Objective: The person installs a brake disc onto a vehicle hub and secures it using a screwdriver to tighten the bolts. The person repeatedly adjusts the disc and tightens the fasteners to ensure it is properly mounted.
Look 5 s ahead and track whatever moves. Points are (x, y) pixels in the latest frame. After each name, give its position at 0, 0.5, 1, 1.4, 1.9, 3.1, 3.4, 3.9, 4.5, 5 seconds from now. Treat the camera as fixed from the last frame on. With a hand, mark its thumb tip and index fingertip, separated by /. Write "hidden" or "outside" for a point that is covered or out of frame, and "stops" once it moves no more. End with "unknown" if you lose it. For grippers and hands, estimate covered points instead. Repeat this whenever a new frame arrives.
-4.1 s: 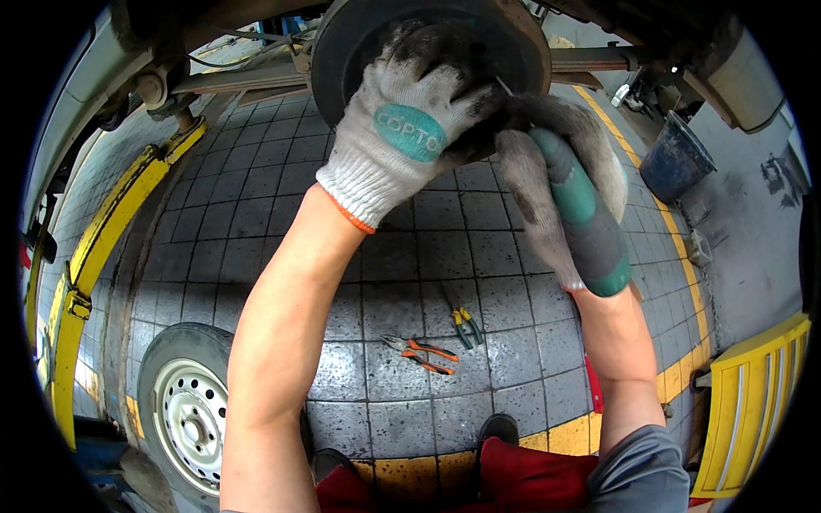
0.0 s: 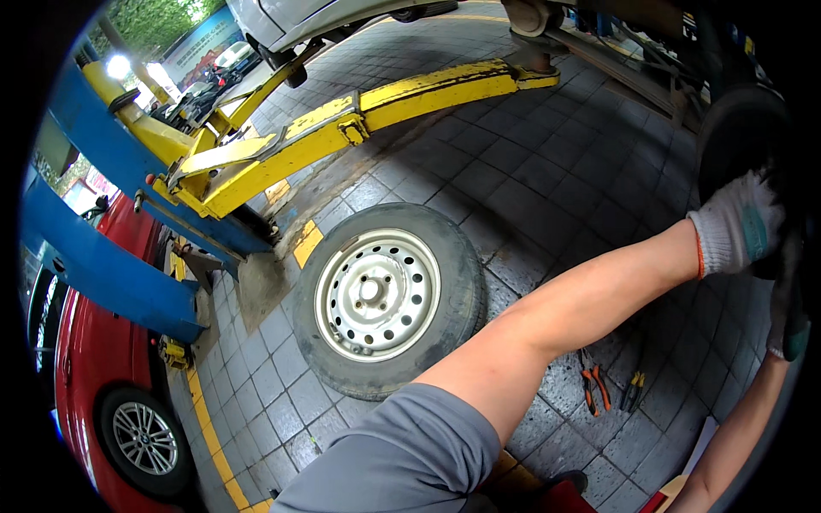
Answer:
dark round metal brake drum: (750, 173) (753, 177) (763, 177) (758, 177) (759, 175) (751, 190) (760, 189) (751, 182) stops
screwdriver with green and grey handle: hidden hidden hidden (795, 280) (795, 273) hidden hidden hidden hidden (784, 368)
left hand: (780, 236)/(784, 212) (777, 249)/(786, 231) (759, 257)/(760, 244) (753, 261)/(777, 225) (752, 264)/(784, 214) (710, 220)/(750, 243) (756, 241)/(769, 178) (750, 201)/(748, 129) (711, 224)/(748, 232) (747, 253)/(775, 219)

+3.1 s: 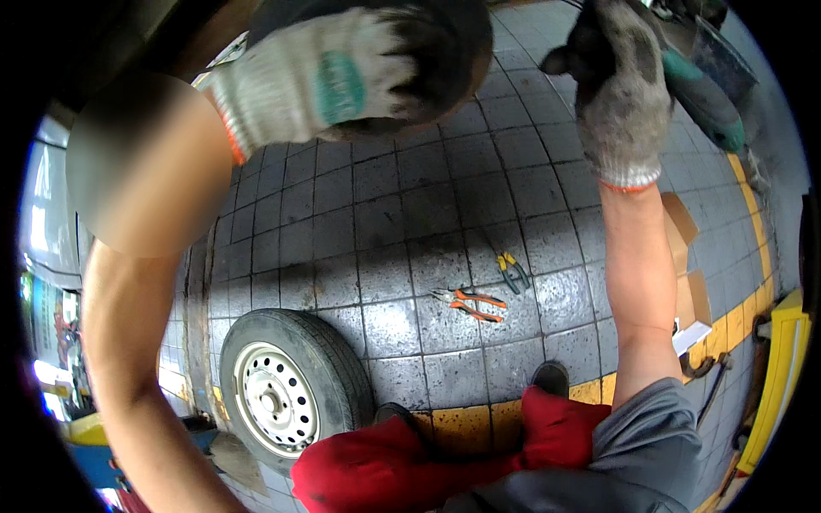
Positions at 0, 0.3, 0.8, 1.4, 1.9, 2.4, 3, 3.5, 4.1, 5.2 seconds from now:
dark round metal brake drum: (378, 51) (369, 44) (369, 47) (374, 49) (372, 46) (370, 37) (373, 33) (367, 34) (371, 33) (359, 31)
screwdriver with green and grey handle: (677, 74) (702, 93) (688, 95) (674, 98) (582, 148) (514, 134) (479, 99) (509, 27) (480, 38) (462, 23)
left hand: (369, 125)/(424, 89) (435, 77)/(356, 28) (392, 58)/(300, 26) (368, 129)/(407, 87) (439, 97)/(422, 39) (440, 98)/(437, 46) (427, 108)/(424, 54) (450, 76)/(439, 35) (455, 85)/(436, 34) (442, 91)/(421, 44)
right hand: (586, 37)/outside (599, 55)/(621, 14) (617, 47)/(615, 6) (601, 75)/(610, 39) (508, 120)/(508, 67) (448, 108)/(437, 76) (417, 73)/(406, 53) (418, 22)/outside (410, 31)/(405, 6) (386, 38)/(384, 19)

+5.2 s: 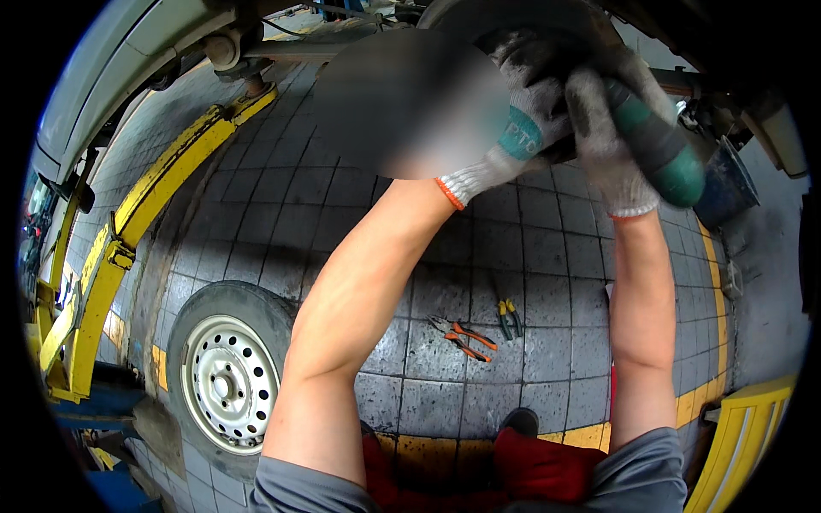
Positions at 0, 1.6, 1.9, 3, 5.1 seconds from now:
dark round metal brake drum: (520, 58) (534, 100) (522, 79) (523, 66) (536, 79)
screwdriver with green and grey handle: (629, 113) (677, 183) (668, 178) (668, 235) hidden
left hand: (558, 143)/(567, 100) (554, 88)/(456, 66) (553, 119)/(515, 47) (542, 148)/(573, 102) (501, 128)/(526, 123)
right hand: (564, 85)/(573, 71) (681, 186)/(680, 167) (685, 185)/(673, 157) (619, 191)/(635, 166) unknown

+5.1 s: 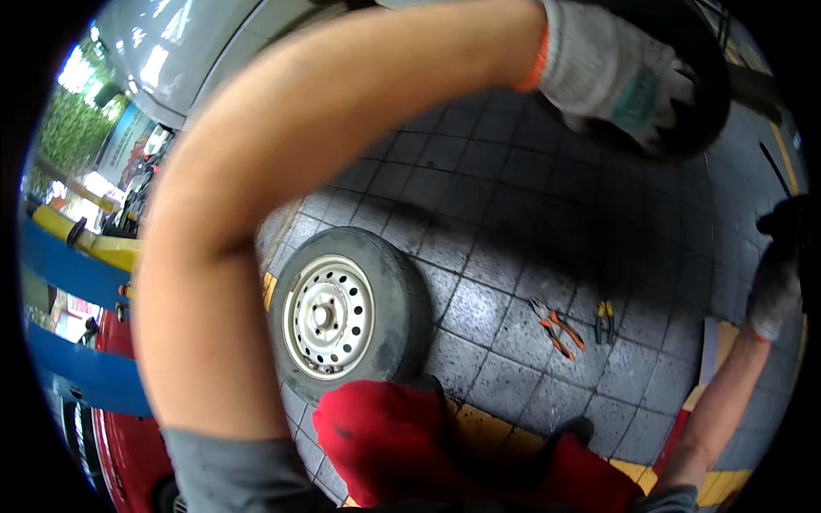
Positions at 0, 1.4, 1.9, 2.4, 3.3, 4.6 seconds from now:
dark round metal brake drum: (641, 71) (625, 121) (624, 77) (627, 77) (590, 53) (601, 54)
screwdriver with green and grey handle: hidden hidden hidden (765, 212) (763, 254) (748, 253)
left hand: (609, 119)/(634, 118) (536, 129)/(598, 138) (666, 109)/(618, 37) (667, 117)/(607, 40) (601, 55)/(496, 21) (601, 25)/(498, 48)

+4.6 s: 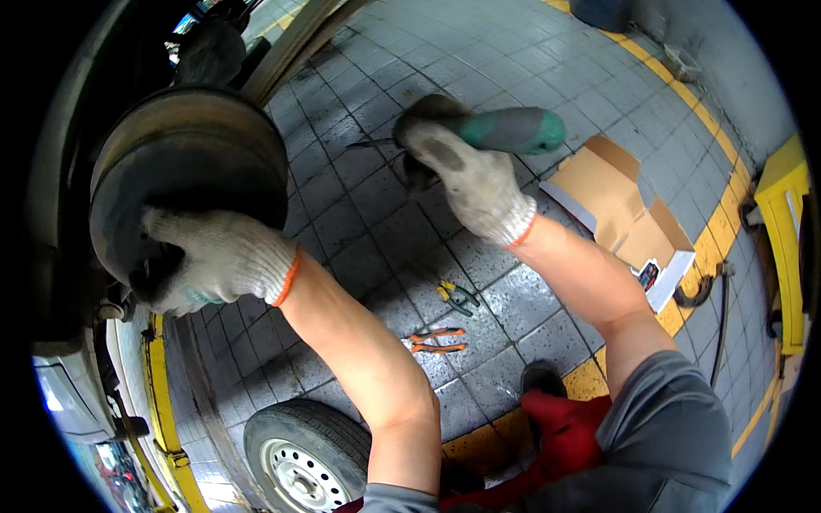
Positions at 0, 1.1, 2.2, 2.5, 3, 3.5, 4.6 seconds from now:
screwdriver with green and grey handle: (475, 130) (448, 131) (368, 303) (314, 292) (245, 243) (202, 199) (528, 64)
left hand: (148, 209)/(149, 283) (220, 224)/(128, 236) (265, 210)/(232, 190) (274, 224)/(252, 187) (268, 225)/(226, 196) (270, 220)/(212, 171) (252, 243)/(251, 219)
right hand: (436, 169)/(394, 141) (405, 166)/(387, 126) (295, 295)/(297, 223) (256, 270)/(258, 223) (208, 244)/(187, 245) (175, 222)/(167, 217) (396, 76)/(390, 37)

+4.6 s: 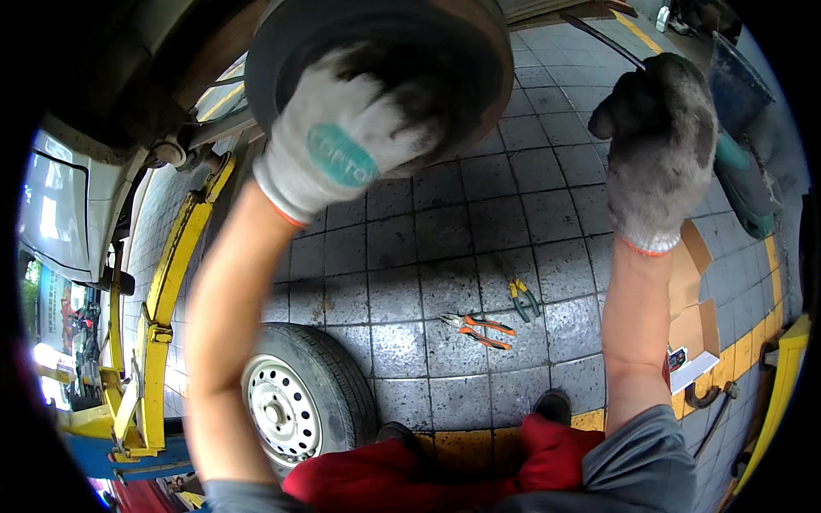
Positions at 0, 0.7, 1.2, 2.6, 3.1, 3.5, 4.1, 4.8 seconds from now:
screwdriver with green and grey handle: (718, 147) (727, 199) (564, 192) (518, 29) (551, 187) (487, 131) (476, 46) (669, 137)
left hand: (416, 148)/(440, 124) (438, 132)/(433, 90) (432, 140)/(448, 105) (450, 148)/(454, 87) (443, 138)/(452, 98) (439, 146)/(433, 95) (443, 151)/(443, 73) (373, 150)/(400, 116)
right hand: (633, 96)/(645, 69) (631, 133)/(636, 76) (505, 168)/(500, 109) (393, 67)/(390, 49) (464, 148)/(456, 104) (424, 108)/(416, 100) (380, 73)/(401, 56) (594, 126)/(572, 72)

